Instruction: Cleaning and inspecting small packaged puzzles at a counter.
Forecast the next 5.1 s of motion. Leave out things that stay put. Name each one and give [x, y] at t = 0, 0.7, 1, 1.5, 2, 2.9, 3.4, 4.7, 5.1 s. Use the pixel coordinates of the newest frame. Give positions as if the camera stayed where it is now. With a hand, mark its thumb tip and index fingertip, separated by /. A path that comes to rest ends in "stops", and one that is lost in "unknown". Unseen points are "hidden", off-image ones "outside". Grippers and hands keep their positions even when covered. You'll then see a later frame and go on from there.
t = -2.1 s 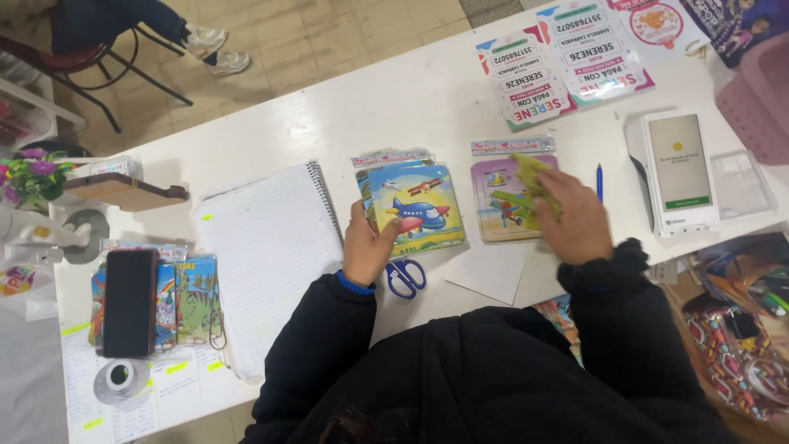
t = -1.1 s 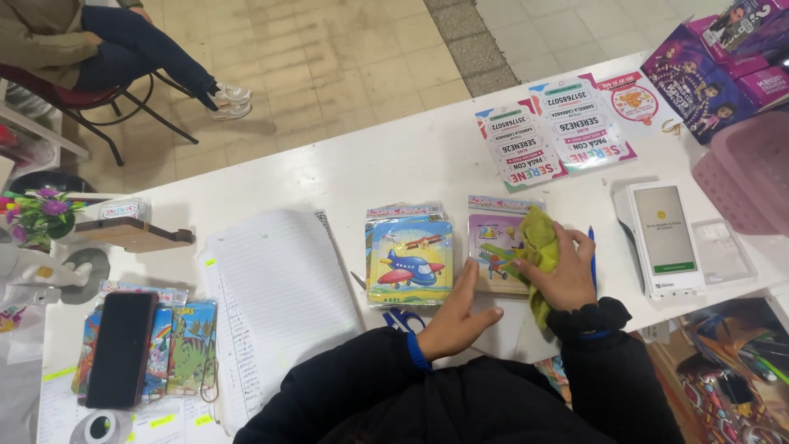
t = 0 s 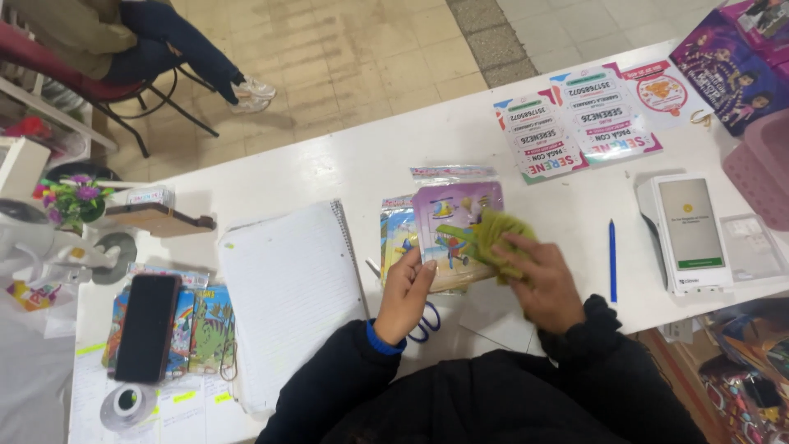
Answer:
green cleaning cloth: [499, 241] [532, 220] [540, 241] stops
packaged purple biplane puzzle: [461, 232] [431, 221] [466, 232] [431, 257] [436, 258] [438, 256] [470, 234] [414, 201] [446, 272]
purple biplane puzzle board without header: [418, 222] [379, 221] [398, 240] [382, 243] [383, 244] [384, 245] [329, 229] [425, 251] [447, 278]
left hand: [433, 264]/[443, 255] [395, 251]/[402, 240] [393, 250]/[398, 248] [392, 263]/[374, 245] [399, 265]/[378, 241] [395, 255]/[385, 243] [305, 257]/[312, 243] [397, 266]/[373, 244] [431, 292]/[421, 272]
right hand: [511, 287]/[490, 256] [489, 266]/[508, 221] [493, 255]/[504, 221] [470, 276]/[484, 239] [454, 280]/[469, 250] [471, 264]/[472, 256] [508, 243]/[506, 245] [457, 266]/[463, 235] [451, 284]/[450, 260]

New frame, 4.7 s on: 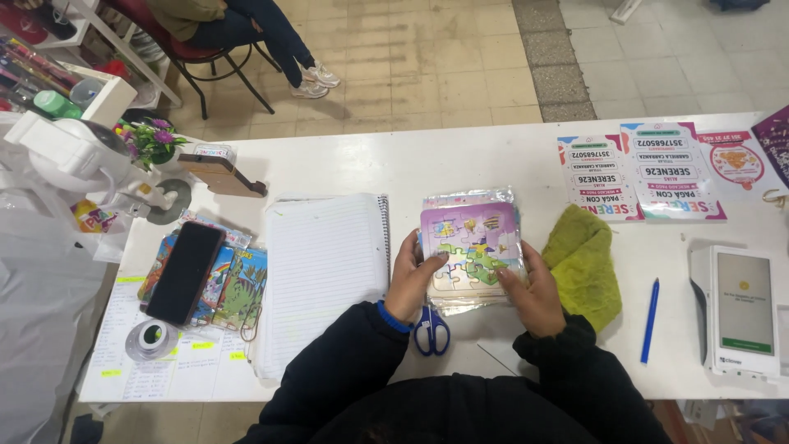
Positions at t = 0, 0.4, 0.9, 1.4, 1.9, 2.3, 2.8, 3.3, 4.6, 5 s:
packaged purple biplane puzzle: [471, 201] [486, 285] [438, 243] [374, 267] [360, 264] [341, 328] [261, 264] [244, 238] [246, 259] [272, 264]
purple biplane puzzle board without header: [470, 250] [487, 282] [452, 284] [406, 303] [397, 300] [370, 325] [317, 306] [310, 290] [372, 290] [437, 260]
left hand: [441, 258]/[420, 233] [473, 289]/[466, 268] [431, 281]/[441, 275] [400, 319]/[408, 292] [388, 316]/[393, 300] [357, 347]/[351, 321] [296, 304]/[290, 285] [294, 313]/[277, 276] [304, 312]/[280, 262] [304, 307]/[284, 261]
right hand: [499, 272]/[510, 244] [488, 288]/[492, 265] [488, 300]/[501, 257] [417, 358]/[410, 288] [407, 361]/[438, 269] [400, 324]/[399, 290] [360, 331]/[373, 289] [346, 328]/[364, 287] [411, 286]/[422, 259] [467, 264]/[487, 246]

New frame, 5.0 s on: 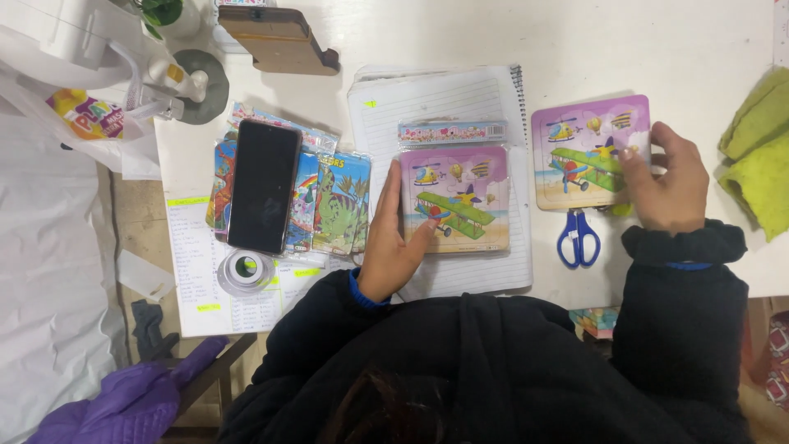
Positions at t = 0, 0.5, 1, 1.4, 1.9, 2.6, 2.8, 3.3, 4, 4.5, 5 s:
packaged purple biplane puzzle: [455, 199] [456, 191] [452, 188] [455, 181] [474, 171] [580, 94] stops
blue airplane puzzle: hidden hidden hidden hidden [475, 237] [468, 195] [468, 196] [528, 177] [584, 156] stops
packaged red dinosaur puzzle: hidden hidden hidden hidden [413, 210] [401, 156] [403, 156] [442, 190] [457, 192] [460, 193] [482, 176]
left hand: [432, 224]/[392, 164] [436, 230]/[400, 165] [437, 231]/[394, 161] [443, 233]/[394, 162] [441, 230]/[400, 159] [457, 259]/[423, 175] [457, 256]/[426, 176] [456, 252]/[431, 177] [443, 230]/[407, 168] [426, 222]/[402, 169] [422, 210]/[381, 165]
right hand: [630, 155]/[658, 128] [498, 217]/[513, 195] [502, 225]/[509, 186] [509, 212]/[526, 167] [535, 205]/[551, 158] [623, 183]/[634, 162] [520, 217]/[530, 188] [567, 199]/[562, 186] [623, 173]/[657, 156] [503, 218]/[516, 206] [533, 206]/[536, 191]

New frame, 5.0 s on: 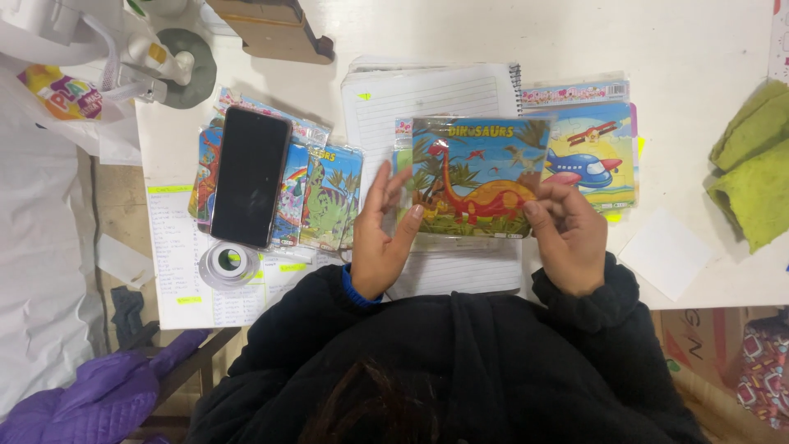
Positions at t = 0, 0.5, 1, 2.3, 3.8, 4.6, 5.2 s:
packaged red dinosaur puzzle: [478, 176] [410, 197] [432, 190] [456, 211] [458, 210] [470, 170] [451, 189]
packaged green helicopter puzzle: [403, 154] [403, 154] [516, 195] [600, 172] stops
left hand: [416, 209]/[376, 161] [365, 198]/[380, 182] [383, 195]/[400, 177] [401, 199]/[415, 191] [395, 201]/[409, 194] [404, 205]/[423, 192] [442, 249]/[412, 174]
right hand: [528, 209]/[531, 193] [522, 211]/[530, 173] [504, 213]/[528, 153] [527, 197]/[529, 182] [545, 206]/[549, 166] [516, 200]/[510, 172] [509, 213]/[518, 197]

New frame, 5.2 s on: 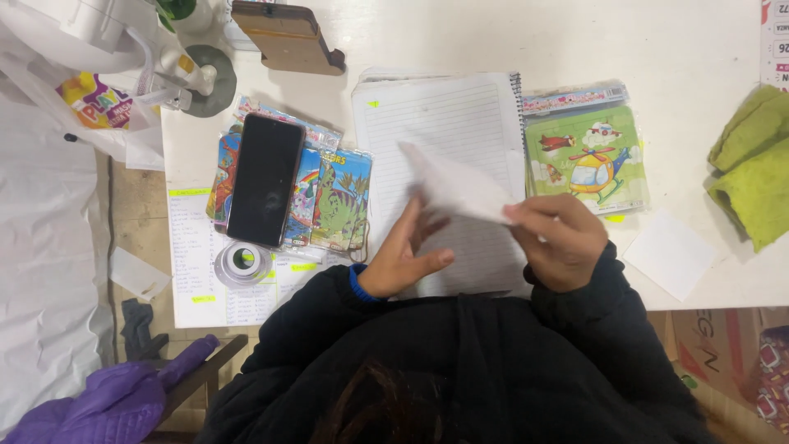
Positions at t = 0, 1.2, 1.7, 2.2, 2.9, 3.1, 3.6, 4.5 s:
packaged red dinosaur puzzle: [459, 187] [475, 194] [476, 212] [484, 185] [509, 184] [528, 164] [518, 172] [458, 209]
left hand: [450, 244]/[422, 173] [423, 213]/[391, 164] [428, 212]/[413, 169] [410, 196]/[408, 169] [427, 201]/[426, 169] [421, 204]/[416, 184] [458, 228]/[435, 176] [410, 206]/[423, 190]
right hand: [514, 211]/[523, 194] [499, 234]/[538, 181] [511, 246]/[530, 197] [534, 213]/[544, 180] [555, 206]/[547, 176] [564, 202]/[564, 177] [552, 200]/[558, 170] [513, 216]/[520, 181]

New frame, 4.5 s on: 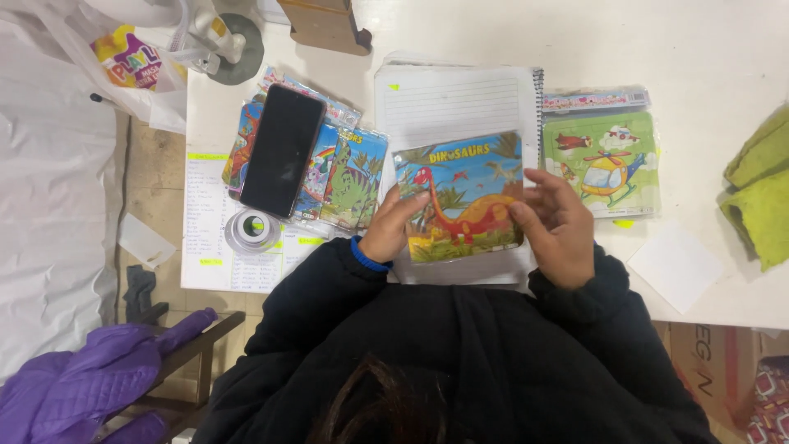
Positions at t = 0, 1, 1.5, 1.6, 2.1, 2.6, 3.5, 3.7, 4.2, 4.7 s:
packaged red dinosaur puzzle: [461, 197] [458, 212] [474, 166] [475, 163] [493, 147] [503, 141] [481, 151] [483, 146] [475, 150] [478, 149]
left hand: [413, 191]/[429, 177] [403, 164]/[431, 166] [430, 177]/[443, 161] [430, 175]/[443, 162] [440, 188]/[449, 169] [433, 178]/[431, 152] [442, 198]/[454, 190] [426, 183]/[451, 184] [432, 183]/[451, 181] [432, 184]/[452, 188]
right hand: [516, 207]/[527, 172] [502, 215]/[497, 189] [516, 206]/[515, 170] [519, 203]/[516, 172] [522, 197]/[520, 175] [528, 197]/[537, 178] [476, 222]/[475, 211] [476, 215]/[479, 205] [483, 221]/[482, 219] [481, 223]/[506, 182]

